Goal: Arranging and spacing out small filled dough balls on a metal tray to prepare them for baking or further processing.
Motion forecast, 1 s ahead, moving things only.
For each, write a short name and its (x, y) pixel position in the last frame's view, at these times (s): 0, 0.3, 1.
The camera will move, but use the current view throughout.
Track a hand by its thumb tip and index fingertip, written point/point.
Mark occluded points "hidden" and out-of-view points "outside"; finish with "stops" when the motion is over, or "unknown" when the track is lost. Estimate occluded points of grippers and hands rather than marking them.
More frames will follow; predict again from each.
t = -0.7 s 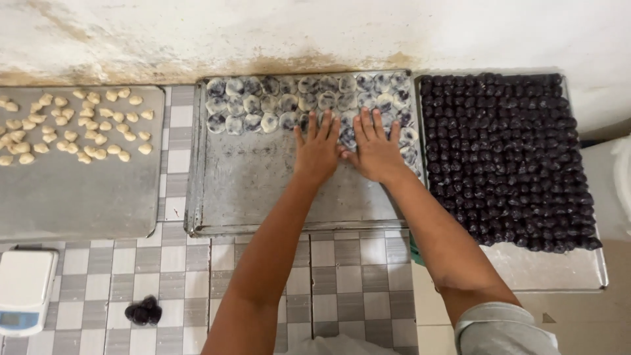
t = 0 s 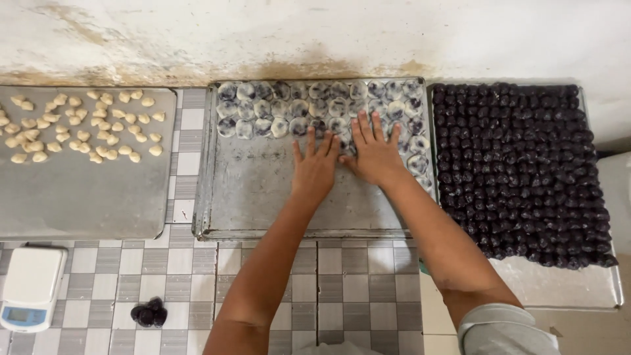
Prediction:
left hand: (329, 161)/(338, 138) (296, 159)/(302, 130) (230, 186)/(206, 163)
right hand: (339, 159)/(353, 122) (319, 161)/(329, 124) (332, 120)/(352, 88)

